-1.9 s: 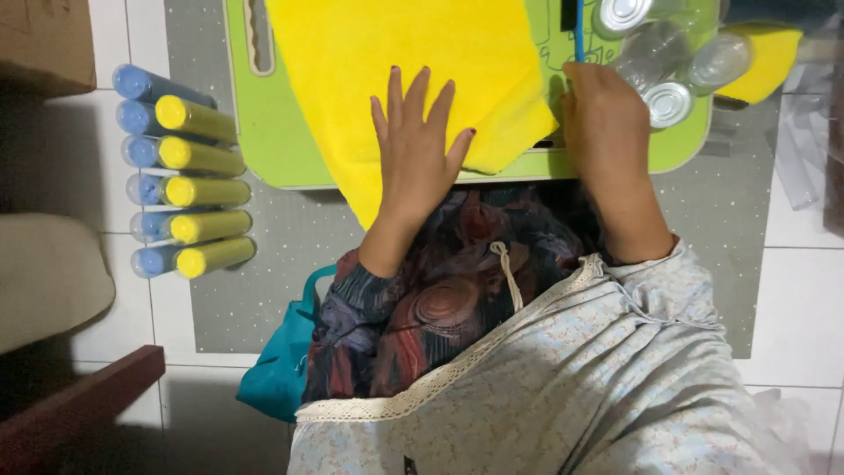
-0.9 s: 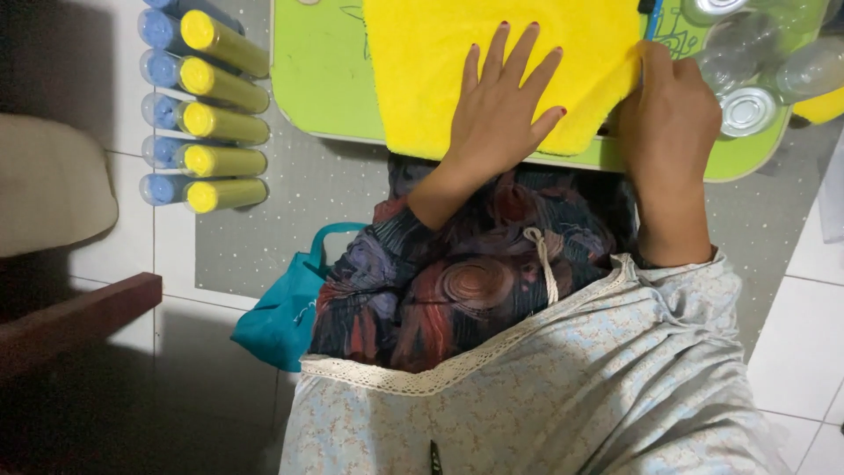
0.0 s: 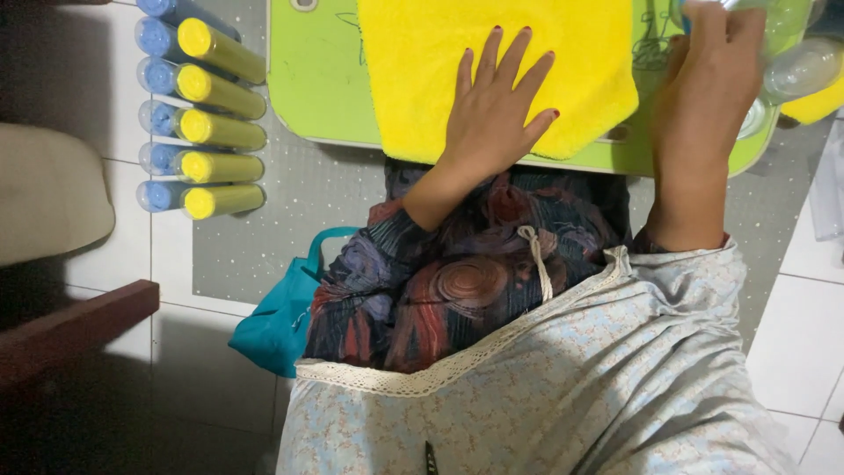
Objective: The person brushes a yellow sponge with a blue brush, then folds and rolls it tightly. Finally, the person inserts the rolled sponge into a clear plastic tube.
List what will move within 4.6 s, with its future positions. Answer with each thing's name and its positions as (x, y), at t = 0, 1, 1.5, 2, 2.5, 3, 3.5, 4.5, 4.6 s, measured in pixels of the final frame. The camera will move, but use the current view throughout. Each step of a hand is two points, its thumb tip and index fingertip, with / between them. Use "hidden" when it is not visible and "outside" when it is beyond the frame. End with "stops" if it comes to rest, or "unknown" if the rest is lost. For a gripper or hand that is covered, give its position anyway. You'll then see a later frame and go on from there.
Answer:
yellow sponge cloth: (496, 42) (497, 48) (499, 51) (497, 53) (493, 34) (492, 35) (494, 29) (487, 26) (484, 27)
blue brush with black bristles: (688, 13) (590, 37) (521, 71) (604, 42) (549, 91) (601, 122) (617, 113) outside outside
left hand: (554, 110)/(549, 55) (501, 94)/(466, 30) stops
right hand: (694, 36)/(692, 15) (609, 73)/(603, 44) (537, 104)/(530, 86) (617, 93)/(606, 64) (569, 138)/(558, 114) (617, 174)/(611, 145) (628, 159)/(625, 137) outside outside

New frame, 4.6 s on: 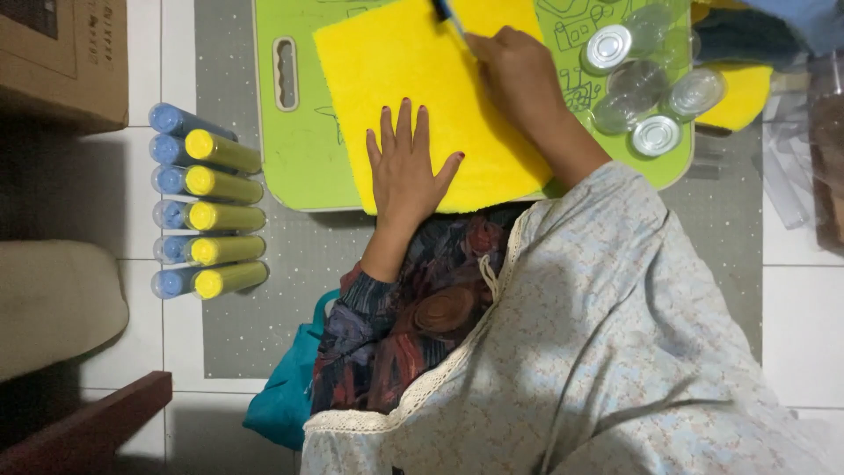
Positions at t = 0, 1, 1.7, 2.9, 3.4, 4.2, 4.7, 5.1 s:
yellow sponge cloth: (435, 103) (440, 107) (430, 113) (432, 111) (431, 110) (428, 108) (429, 110) (403, 118)
blue brush with black bristles: (458, 26) (588, 110) (552, 151) (587, 183) (520, 161) (511, 111) (526, 89) (513, 114)
left hand: (459, 154)/(423, 108) (523, 187)/(508, 162) (477, 158)/(464, 120) (471, 154)/(463, 117) (472, 154)/(465, 118) (495, 161)/(480, 123) (439, 163)/(447, 163) (421, 152)/(415, 124)
right hand: (492, 59)/(464, 33) (604, 144)/(596, 105) (558, 192)/(553, 175) (605, 228)/(594, 210) (545, 195)/(534, 182) (534, 150)/(521, 130) (542, 135)/(532, 114) (540, 147)/(525, 131)

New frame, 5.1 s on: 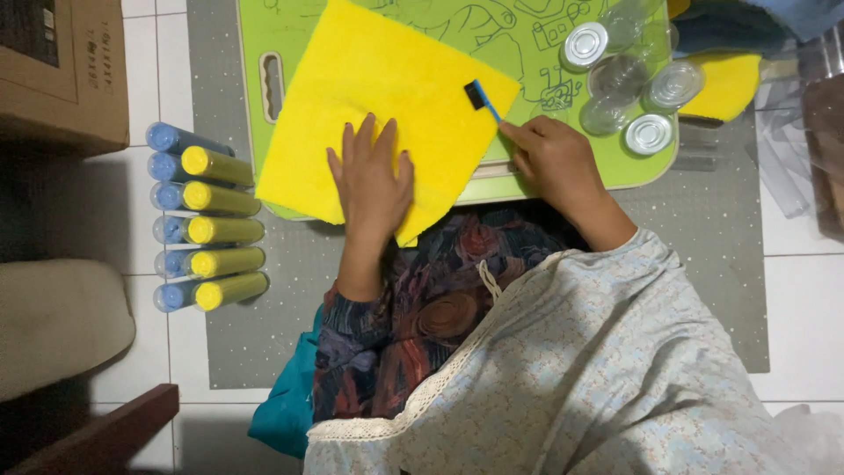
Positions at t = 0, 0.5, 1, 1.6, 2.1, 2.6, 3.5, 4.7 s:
yellow sponge cloth: (382, 121) (400, 115) (396, 112) (395, 113) (396, 114) (399, 108) (378, 113) (430, 122)
blue brush with black bristles: (492, 112) (460, 99) (486, 47) (467, 17) (441, 125) (500, 94) (475, 131) (492, 60)
left hand: (401, 154)/(395, 127) (442, 150)/(380, 104) (437, 157)/(369, 105) (437, 157)/(368, 107) (437, 158)/(373, 110) (440, 161)/(377, 110) (455, 134)/(411, 100) (451, 155)/(391, 99)
right hand: (520, 144)/(504, 129) (486, 139)/(476, 122) (500, 84)/(495, 57) (472, 53)/(477, 31) (478, 154)/(459, 134) (521, 136)/(506, 110) (510, 158)/(486, 124) (512, 96)/(502, 73)

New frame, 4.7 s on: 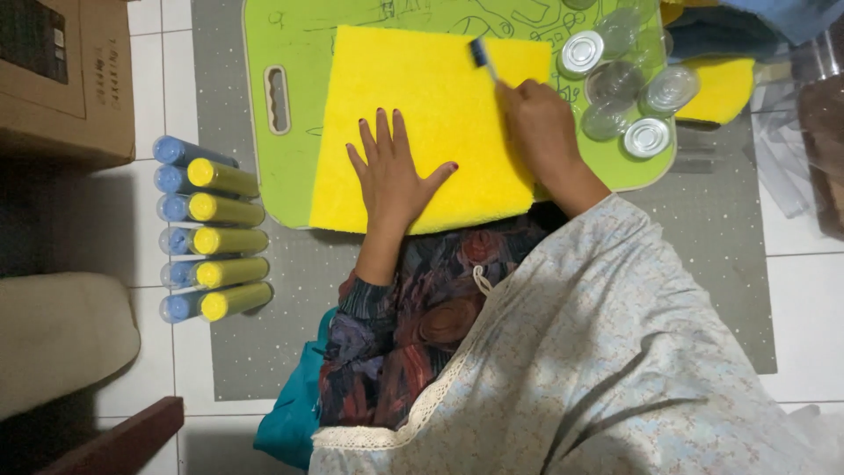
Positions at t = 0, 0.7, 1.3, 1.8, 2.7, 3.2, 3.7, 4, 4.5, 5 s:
yellow sponge cloth: (433, 132) (429, 133) (426, 132) (411, 115) (416, 110) (432, 118) (422, 122) (427, 122) (421, 127) (408, 146)
blue brush with black bristles: (492, 71) (466, 67) (407, 65) (401, 19) (391, 13) (452, 20) (457, 77) (478, 68) (451, 60) (431, 87)
left hand: (454, 164)/(394, 111) (455, 168)/(382, 112) (441, 168)/(385, 112) (401, 156)/(357, 123) (399, 149)/(359, 126) (408, 143)/(371, 111) (387, 139)/(348, 144) (414, 84)/(389, 41) (388, 90)/(368, 94) (353, 136)/(357, 142)
right hand: (513, 105)/(503, 83) (491, 95)/(476, 77) (446, 89)/(422, 70) (433, 39)/(413, 23) (421, 33)/(395, 12) (469, 38)/(468, 28) (474, 85)/(491, 103) (508, 88)/(490, 70) (477, 87)/(466, 56) (487, 74)/(474, 59)

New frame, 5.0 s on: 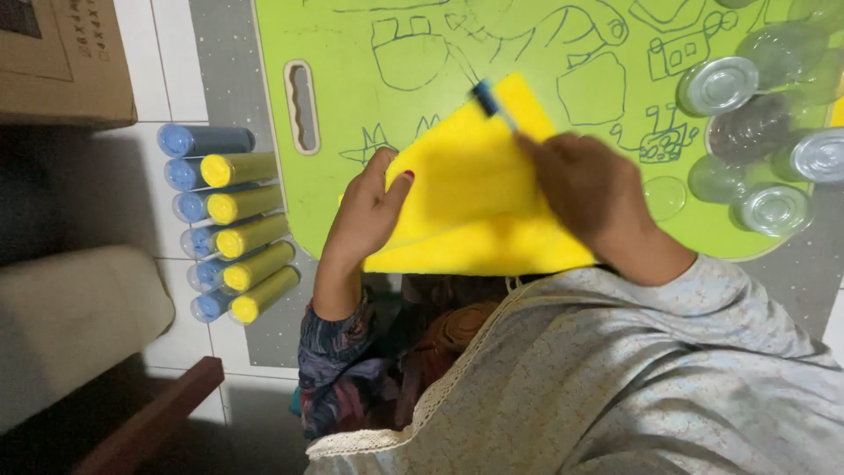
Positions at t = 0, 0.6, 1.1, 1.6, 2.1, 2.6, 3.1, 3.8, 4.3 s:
yellow sponge cloth: (468, 191) (488, 196) (487, 106) (486, 124) (481, 125) (480, 126) (485, 123) (492, 105) (484, 120)
blue brush with black bristles: (508, 120) (691, 85) (651, 110) (589, 87) (462, 103) (485, 101) (638, 101) (544, 233) (575, 226)
left hand: (402, 178)/(406, 179) (422, 162)/(379, 88) (417, 217)/(355, 195) (492, 223)/(408, 161) (492, 222)/(407, 164) (492, 224)/(407, 165) (485, 224)/(406, 161) (508, 240)/(437, 161) (478, 263)/(426, 171)
right hand: (587, 113)/(575, 93) (681, 145)/(682, 126) (651, 169)/(663, 138) (608, 148)/(594, 110) (509, 136)/(477, 117) (516, 148)/(500, 122) (654, 160)/(637, 127) (608, 272)/(563, 241) (613, 273)/(595, 240)

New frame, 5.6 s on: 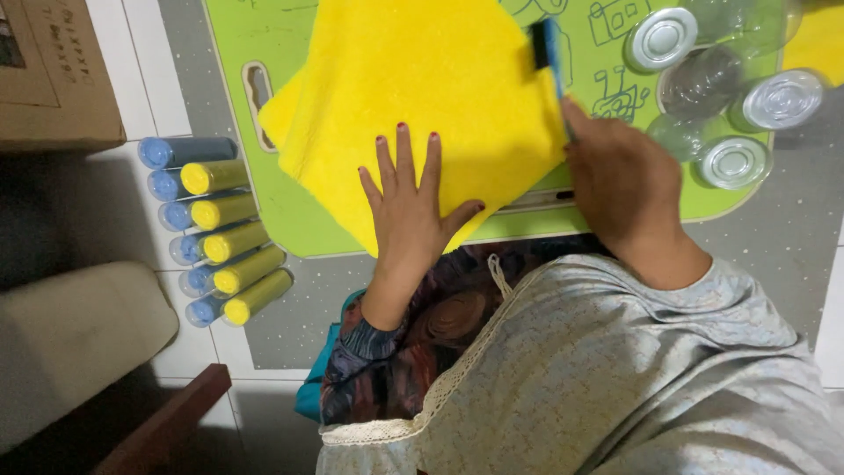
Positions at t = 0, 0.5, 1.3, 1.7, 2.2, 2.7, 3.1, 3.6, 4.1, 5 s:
yellow sponge cloth: (415, 108) (422, 112) (457, 155) (466, 159) (452, 168) (434, 174) (442, 167) (454, 155) (487, 165) (420, 135)
blue brush with black bristles: (559, 86) (564, 53) (562, 60) (460, 134) (424, 110) (375, 97) (372, 107) (526, 94) (525, 80) (470, 97)
left hand: (481, 202)/(435, 138) (458, 186)/(461, 178) (452, 194)/(431, 151) (459, 196)/(433, 151) (439, 207)/(416, 183) (413, 209)/(378, 200) (376, 183)/(357, 182) (373, 170)/(353, 170) (420, 112)/(392, 121) (460, 183)/(399, 102)
right hand: (535, 140)/(550, 107) (578, 114)/(563, 77) (574, 118)/(558, 88) (501, 160)/(479, 144) (467, 133)/(441, 118) (415, 115)/(393, 105) (407, 122)/(398, 113) (554, 126)/(543, 108) (553, 108)/(558, 104) (516, 136)/(495, 113)

